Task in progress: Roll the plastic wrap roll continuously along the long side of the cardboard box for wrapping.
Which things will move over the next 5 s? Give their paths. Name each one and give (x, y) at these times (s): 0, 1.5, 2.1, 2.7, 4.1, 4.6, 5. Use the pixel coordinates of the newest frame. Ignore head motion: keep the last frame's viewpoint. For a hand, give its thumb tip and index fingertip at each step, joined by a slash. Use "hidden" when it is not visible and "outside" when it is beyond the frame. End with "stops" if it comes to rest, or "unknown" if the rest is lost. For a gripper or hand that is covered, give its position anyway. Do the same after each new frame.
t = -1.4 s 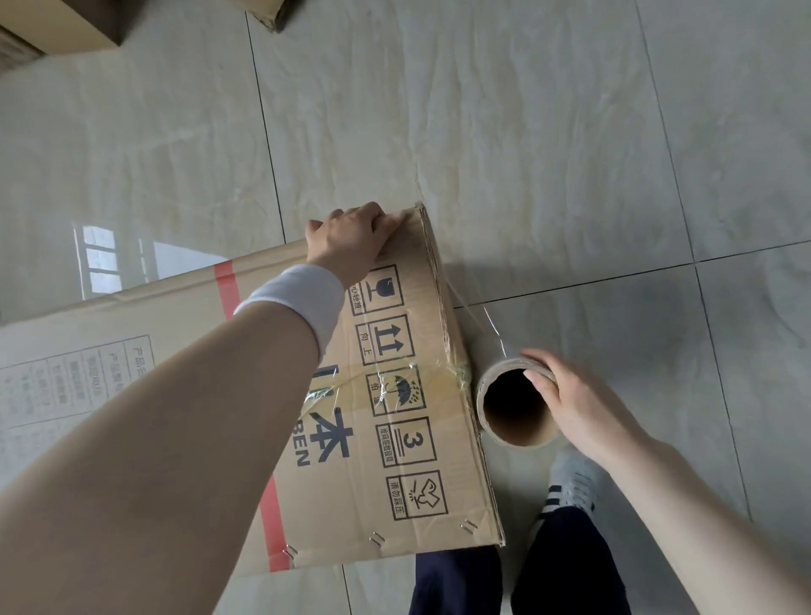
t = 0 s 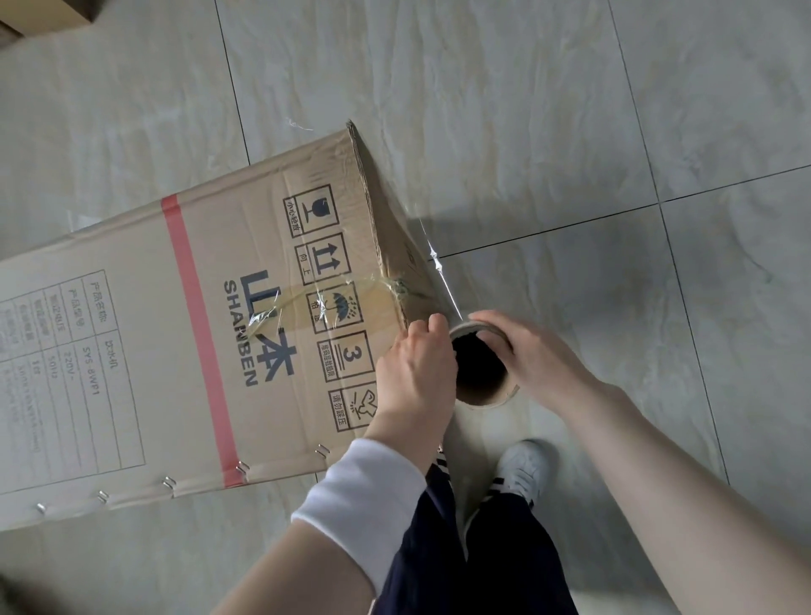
plastic wrap roll with cardboard core: (479, 361) (484, 414) (505, 458) (484, 464) (432, 515) (436, 518) (442, 523)
left hand: (437, 337)/(433, 325) (459, 390)/(448, 406) (469, 469)/(468, 493) (455, 437)/(449, 440) (440, 388)/(436, 384) (420, 371)/(441, 360) (424, 342)/(429, 334)
right hand: (477, 327)/(468, 312) (507, 386)/(505, 376) (491, 422)/(497, 392) (505, 445)/(507, 412) (429, 493)/(440, 445) (424, 501)/(440, 439) (426, 503)/(443, 437)

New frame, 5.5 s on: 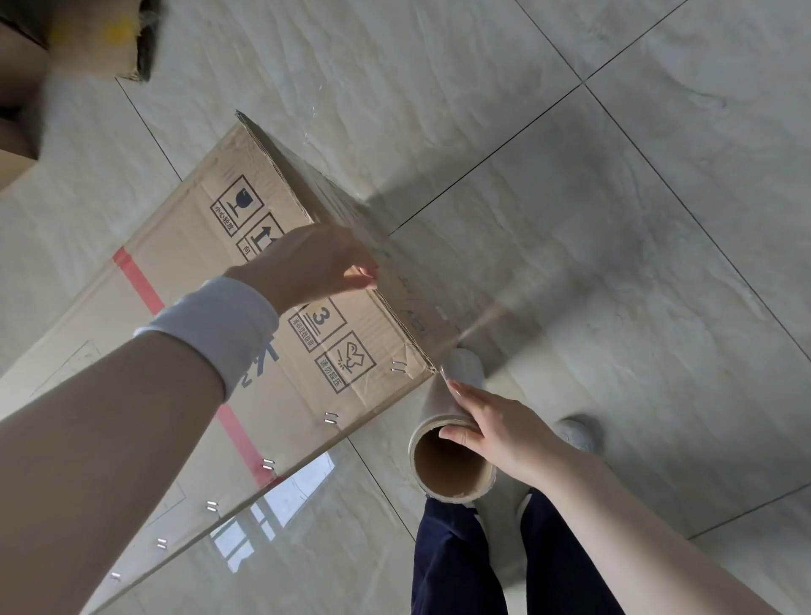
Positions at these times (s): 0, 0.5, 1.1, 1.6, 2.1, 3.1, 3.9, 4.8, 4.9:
plastic wrap roll with cardboard core: (452, 439) (452, 444) (433, 478) (421, 490) (395, 515) (348, 546) (324, 572) (283, 587) (285, 584)
left hand: (377, 277)/(381, 266) (428, 434)/(432, 401) (397, 479)/(397, 456) (423, 438)/(429, 423) (373, 485)/(385, 507) (333, 509)/(330, 531) (310, 540)/(324, 563) (262, 562)/(280, 580) (267, 552)/(283, 554)
right hand: (434, 425)/(440, 370) (436, 425)/(444, 373) (427, 454)/(457, 410) (414, 462)/(455, 420) (423, 494)/(407, 496) (375, 504)/(364, 508) (361, 532)/(348, 532) (321, 553)/(306, 552) (321, 547)/(314, 539)

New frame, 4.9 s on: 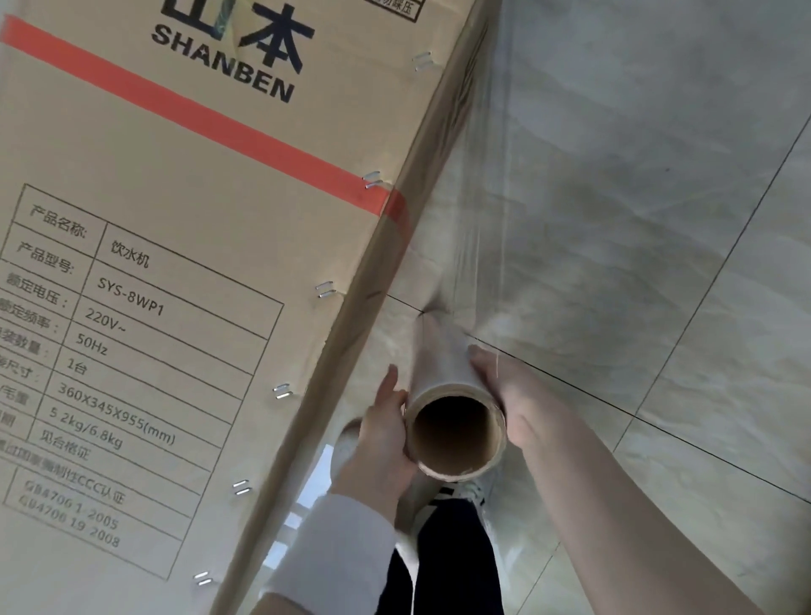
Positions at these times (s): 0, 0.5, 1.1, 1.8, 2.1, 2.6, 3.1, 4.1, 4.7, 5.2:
plastic wrap roll with cardboard core: (451, 406) (433, 425) (394, 450) (393, 510) (387, 506) (364, 544) (365, 555) (334, 604) outside outside
left hand: (412, 376)/(430, 376) (429, 386)/(435, 412) (394, 389)/(391, 387) (369, 479)/(389, 491) (373, 446)/(386, 436) (348, 502)/(366, 523) (353, 496)/(363, 483) (355, 549)/(353, 548) outside outside/(311, 592)
right hand: (466, 348)/(449, 357) (473, 397)/(439, 408) (425, 409)/(408, 420) (417, 449)/(406, 453) (408, 458)/(393, 472) (394, 481)/(371, 502) (389, 493)/(381, 505) (363, 540)/(349, 546) (329, 587)/(314, 601) outside

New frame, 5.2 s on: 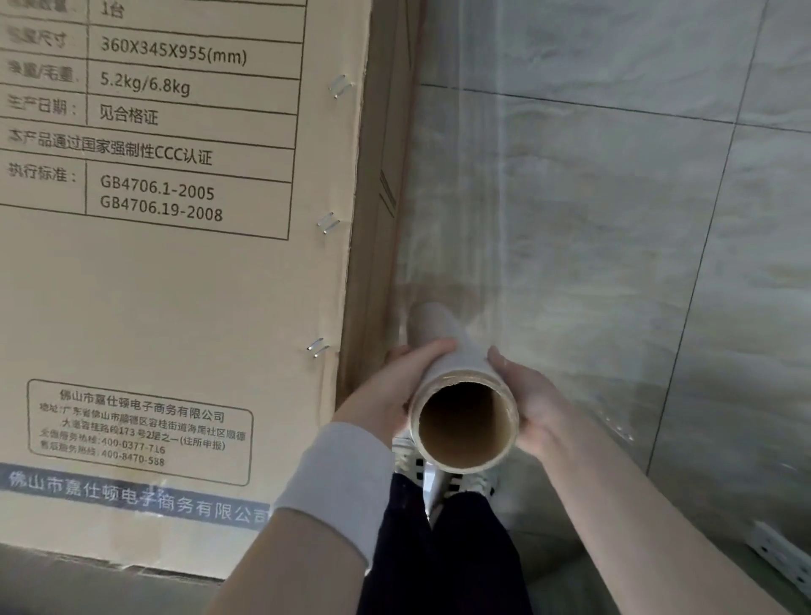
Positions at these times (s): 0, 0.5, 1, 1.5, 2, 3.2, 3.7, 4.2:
plastic wrap roll with cardboard core: (460, 401) (448, 460) (442, 454) (429, 525) (431, 522) (380, 578) outside (310, 607)
left hand: (465, 339)/(445, 353) (410, 440)/(435, 431) (463, 389)/(437, 384) (382, 507)/(426, 490) (400, 466)/(416, 479) (356, 521)/(371, 527) (329, 580)/(353, 576) (324, 547)/(331, 538)
right hand: (486, 346)/(461, 373) (462, 393)/(447, 415) (466, 383)/(440, 402) (448, 452)/(439, 463) (438, 460)/(434, 488) (403, 534)/(387, 545) (359, 549)/(364, 550) (342, 549)/(327, 563)

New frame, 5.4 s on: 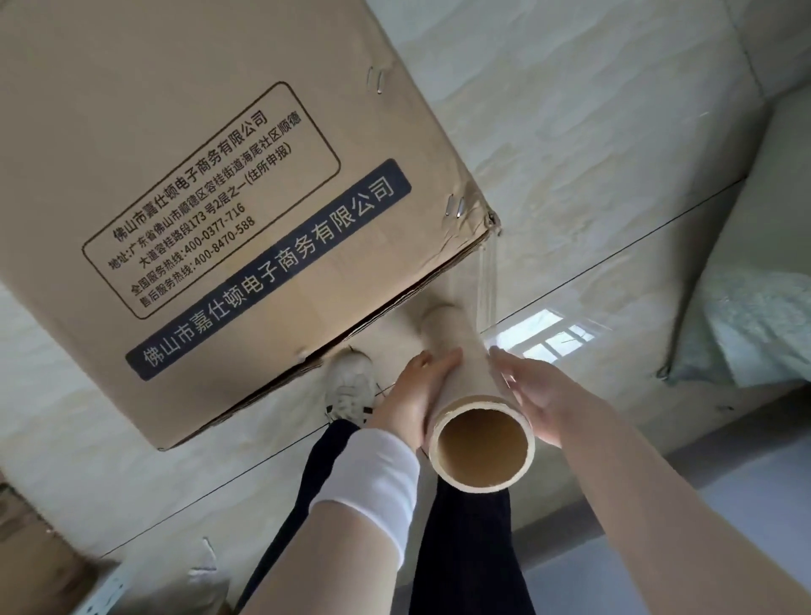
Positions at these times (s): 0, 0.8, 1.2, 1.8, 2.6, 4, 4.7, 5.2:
plastic wrap roll with cardboard core: (473, 413) (387, 448) (363, 460) (279, 479) (306, 472) (272, 454) (242, 456) (224, 481)
left hand: (470, 347)/(456, 359) (363, 401)/(380, 397) (363, 413)/(372, 423) (266, 428)/(278, 452) (299, 435)/(323, 434) (298, 414)/(310, 424) (257, 412)/(271, 393) (231, 448)/(250, 456)
right hand: (488, 348)/(475, 362) (415, 391)/(401, 408) (407, 423)/(374, 437) (330, 441)/(322, 443) (344, 451)/(331, 469) (327, 415)/(305, 430) (296, 420)/(294, 417) (276, 447)/(257, 448)

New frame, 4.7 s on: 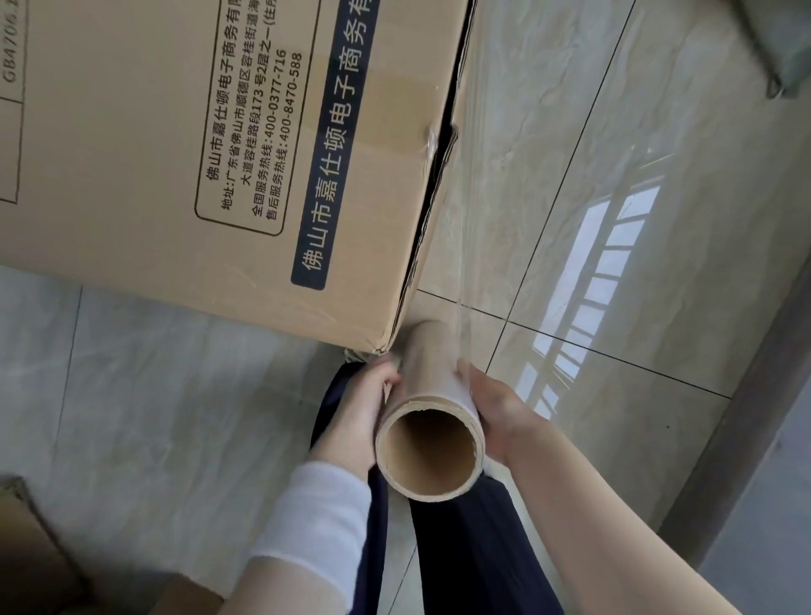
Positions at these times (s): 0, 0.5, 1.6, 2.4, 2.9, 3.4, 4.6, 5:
plastic wrap roll with cardboard core: (430, 421) (431, 449) (347, 483) (266, 446) (210, 413) (157, 400) (74, 375) (66, 368)
left hand: (414, 363)/(414, 349) (416, 401)/(437, 414) (349, 422)/(346, 416) (284, 413)/(294, 435) (242, 366)/(240, 355) (169, 355)/(185, 386) (71, 335)/(94, 350) (105, 348)/(142, 318)
right hand: (452, 359)/(449, 371) (453, 390)/(437, 412) (365, 421)/(396, 425) (321, 413)/(327, 417) (261, 389)/(247, 388) (232, 383)/(233, 377) (143, 357)/(142, 352) (149, 378)/(128, 352)

